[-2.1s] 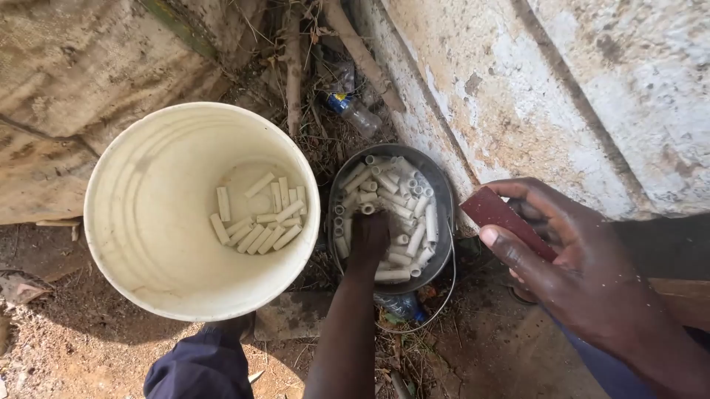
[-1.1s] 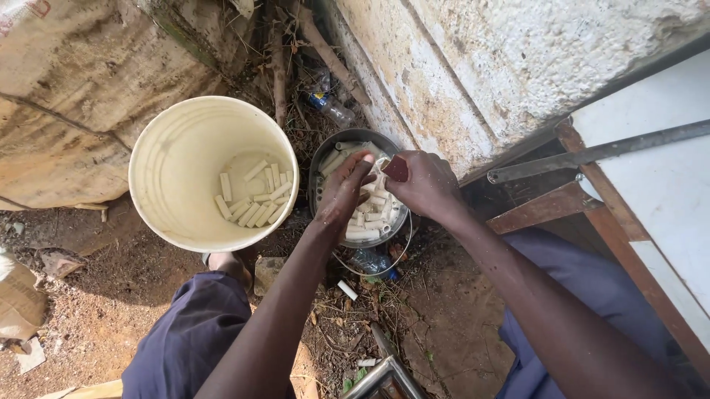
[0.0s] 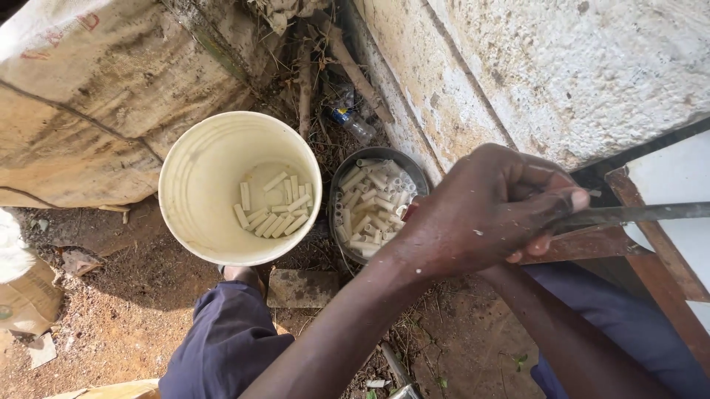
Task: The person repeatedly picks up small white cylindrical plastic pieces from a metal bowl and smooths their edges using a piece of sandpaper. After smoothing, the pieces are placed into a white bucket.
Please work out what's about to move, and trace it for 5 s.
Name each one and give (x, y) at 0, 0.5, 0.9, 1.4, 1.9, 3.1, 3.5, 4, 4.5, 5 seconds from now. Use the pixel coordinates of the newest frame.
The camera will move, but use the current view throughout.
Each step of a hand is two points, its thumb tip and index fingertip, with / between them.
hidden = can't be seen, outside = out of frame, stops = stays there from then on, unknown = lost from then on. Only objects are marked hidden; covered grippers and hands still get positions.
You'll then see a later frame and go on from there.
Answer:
dark red sandpaper: (412, 211) (413, 216) (441, 181) (441, 173) (451, 172) (452, 181) (452, 168) (444, 175) stops
small white plastic tube: hidden (399, 211) (430, 194) (430, 185) (428, 187) (422, 180) (428, 177) (415, 181) (422, 156) (427, 144)
long flat metal blade: (632, 214) (550, 115) (355, 180) (369, 174) (376, 176) (394, 166) (401, 173) (387, 164) (377, 158) (366, 163)
left hand: (592, 197)/(571, 238) (374, 196)/(380, 200) (364, 222)/(359, 204) (418, 228)/(421, 229) (409, 219)/(413, 230) (413, 204)/(416, 196) (422, 207)/(424, 200) (394, 196)/(378, 173) (406, 195)/(417, 188) (423, 190)/(424, 201)
right hand: (410, 233)/(412, 209) (405, 237)/(404, 207) (433, 204)/(439, 199) (436, 198)/(440, 192) (435, 176)/(439, 178) (422, 175)/(427, 170) (421, 171)/(430, 160) (407, 181)/(413, 171) (421, 158)/(414, 144) (426, 149)/(431, 132)

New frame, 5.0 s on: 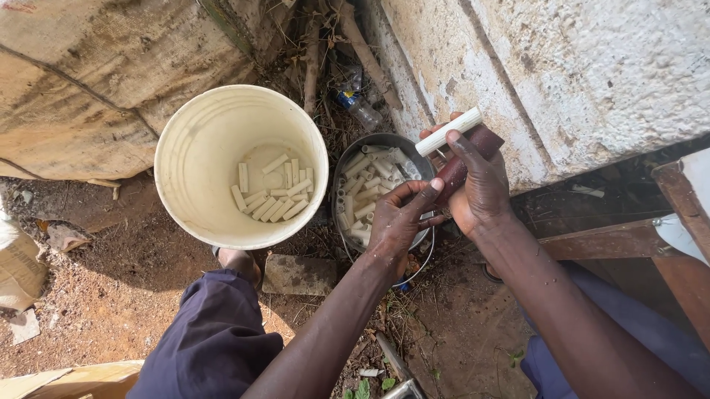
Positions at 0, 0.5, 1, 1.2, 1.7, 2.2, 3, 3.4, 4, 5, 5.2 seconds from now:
dark red sandpaper: (461, 165) (428, 153) (439, 150) (439, 155) (436, 163) (424, 173) (409, 159) (430, 136) (388, 136) (397, 140) (393, 142)
small white plastic tube: (448, 131) (506, 112) (492, 138) (493, 138) (482, 143) (467, 150) (459, 164) (473, 146) (446, 147) (431, 146) (422, 156)
long flat metal blade: (378, 149) (366, 154) (377, 143) (381, 143) (490, 167) (702, 214) (703, 183) stops
left hand: (441, 179)/(439, 191) (418, 168)/(408, 183) (422, 165)/(415, 179) (407, 164)/(415, 174) (443, 231)/(463, 189) (597, 260)/(657, 225) outside/(640, 45) (399, 148)/(410, 148) (395, 150)/(398, 146) (390, 158)/(401, 156) (381, 162)/(392, 162)
right hand: (448, 135)/(452, 118) (506, 114)/(513, 100) (453, 130)/(456, 129) (460, 130)/(461, 135) (448, 142)/(452, 139) (436, 150)/(445, 142) (437, 145)/(439, 148) (459, 121)/(453, 124) (424, 138)/(418, 142) (411, 151)/(417, 148) (400, 152)/(407, 153)

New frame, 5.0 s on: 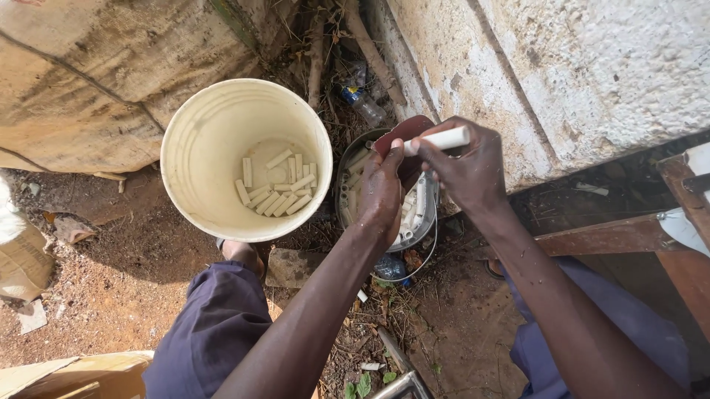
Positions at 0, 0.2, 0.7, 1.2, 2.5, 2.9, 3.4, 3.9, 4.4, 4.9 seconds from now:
small white plastic tube: (437, 141) (428, 150) (429, 151) (450, 135) (435, 130) (439, 139) (466, 129) (459, 137) (460, 134) (450, 133)
left hand: (396, 153)/(406, 151) (387, 157)/(397, 157) (387, 149)/(397, 153) (382, 147)/(390, 148) (387, 157)/(395, 158) (392, 154)/(398, 154) (383, 144)/(390, 144) (383, 144)/(390, 147) (390, 152)/(399, 154) (396, 143)/(410, 143)
right hand: (417, 145)/(423, 143) (406, 146)/(412, 147) (410, 154)/(411, 150) (438, 129)/(437, 122) (434, 136)/(435, 116) (433, 140)/(429, 115) (474, 123)/(454, 112) (471, 127)/(445, 135) (470, 124)/(460, 135) (447, 137)/(450, 127)

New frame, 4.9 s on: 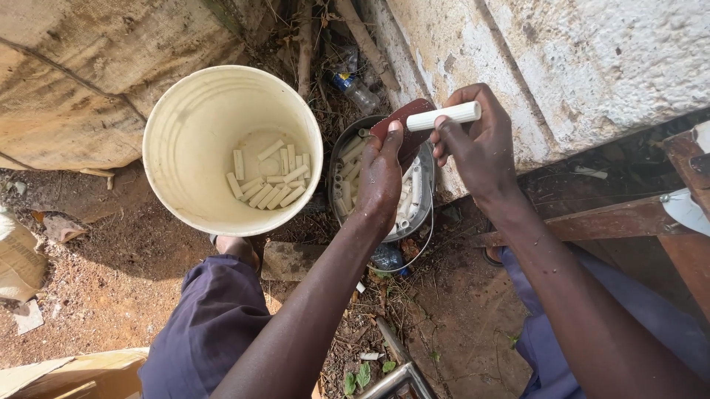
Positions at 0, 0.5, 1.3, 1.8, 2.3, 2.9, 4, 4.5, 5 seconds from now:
dark red sandpaper: (402, 127) (409, 133) (394, 124) (398, 119) (395, 119) (398, 105) (407, 115) stops
small white plastic tube: (444, 116) (450, 117) (440, 134) (431, 146) (420, 154) (451, 121) (452, 110) (437, 142) (430, 147)
left hand: (388, 129)/(403, 129) (399, 134)/(416, 133) (369, 144)/(384, 143) (392, 132)/(406, 136) (378, 128)/(388, 128) (384, 125)/(390, 130) (402, 128)/(413, 162) (403, 136)/(422, 138) (387, 140)/(404, 133)
right hand: (440, 121)/(443, 110) (437, 117)/(436, 116) (425, 138)/(432, 125) (414, 148)/(416, 139) (399, 153)/(403, 145) (440, 122)/(437, 115) (463, 119)/(454, 108) (429, 143)/(423, 122) (420, 152)/(409, 123)

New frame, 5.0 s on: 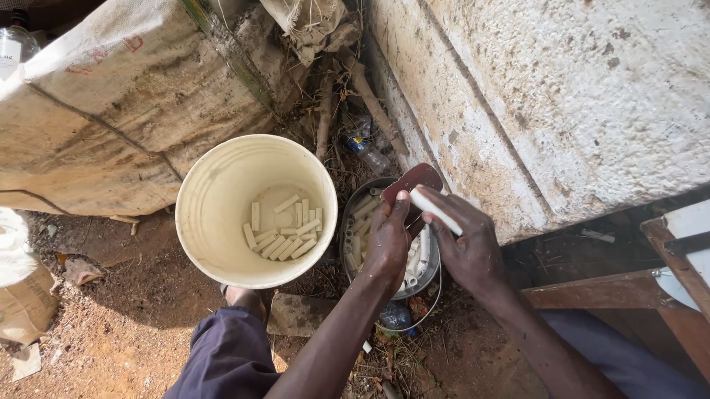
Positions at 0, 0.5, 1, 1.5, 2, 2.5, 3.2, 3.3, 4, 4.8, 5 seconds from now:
dark red sandpaper: (412, 184) (407, 188) (413, 185) (405, 186) (408, 181) (409, 183) (412, 182) (408, 186) (412, 185) (363, 190) hidden
small white plastic tube: (436, 211) (447, 187) (436, 197) (440, 202) (427, 201) (424, 219) (442, 205) (447, 201) (439, 199) (399, 233) hidden
left hand: (397, 202)/(412, 196) (387, 205)/(400, 199) (387, 210)/(397, 203) (378, 218)/(388, 213) (399, 194)/(408, 187) (391, 185)/(403, 177) (392, 194)/(403, 187) (396, 194)/(405, 185) (394, 201)/(400, 191) (360, 194)/(370, 202) (392, 234)/(389, 216)
right hand: (427, 215)/(417, 189) (465, 186)/(453, 170) (446, 207)/(439, 207) (434, 206)/(433, 202) (432, 211)/(426, 222) (413, 226)/(424, 213) (435, 212)/(440, 204) (438, 208)/(447, 199) (445, 201)/(434, 218) (395, 236)/(402, 236) (384, 247)/(388, 233)

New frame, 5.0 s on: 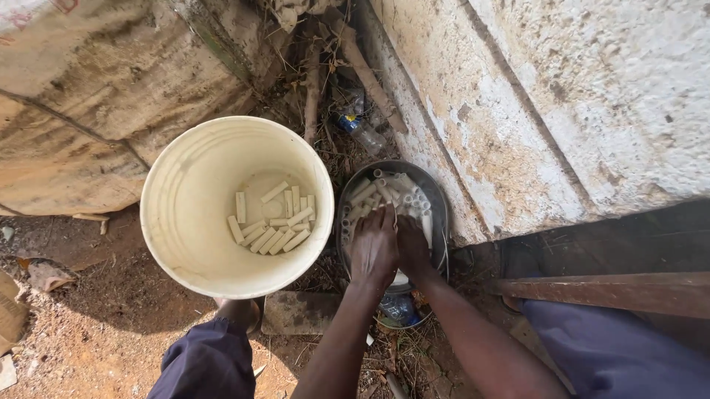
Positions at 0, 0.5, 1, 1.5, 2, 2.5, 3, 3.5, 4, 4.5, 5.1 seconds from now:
dark red sandpaper: hidden hidden hidden hidden (411, 225) (423, 216) (414, 219) (411, 210) (412, 205) (406, 246) (353, 235)
small white plastic tube: hidden hidden hidden (392, 217) (442, 220) (464, 210) (466, 209) (462, 203) (464, 195) (432, 208) (242, 202)
left hand: (394, 227)/(391, 206) (384, 241)/(376, 220) (383, 238)/(381, 240) (373, 215)/(375, 227) (415, 223)/(420, 218) (442, 197)/(442, 204) (424, 219)/(432, 219) (426, 211)/(435, 201) (431, 191)/(437, 185) (401, 238)/(383, 246) (354, 228)/(350, 233)
right hand: (383, 236)/(387, 221) (392, 236)/(397, 239) (372, 227)/(383, 222) (391, 226)/(392, 214) (453, 208)/(449, 203) (474, 183)/(454, 195) (479, 186)/(451, 177) (454, 208)/(444, 177) (447, 206)/(442, 180) (432, 220)/(430, 213) (395, 193)/(393, 184)

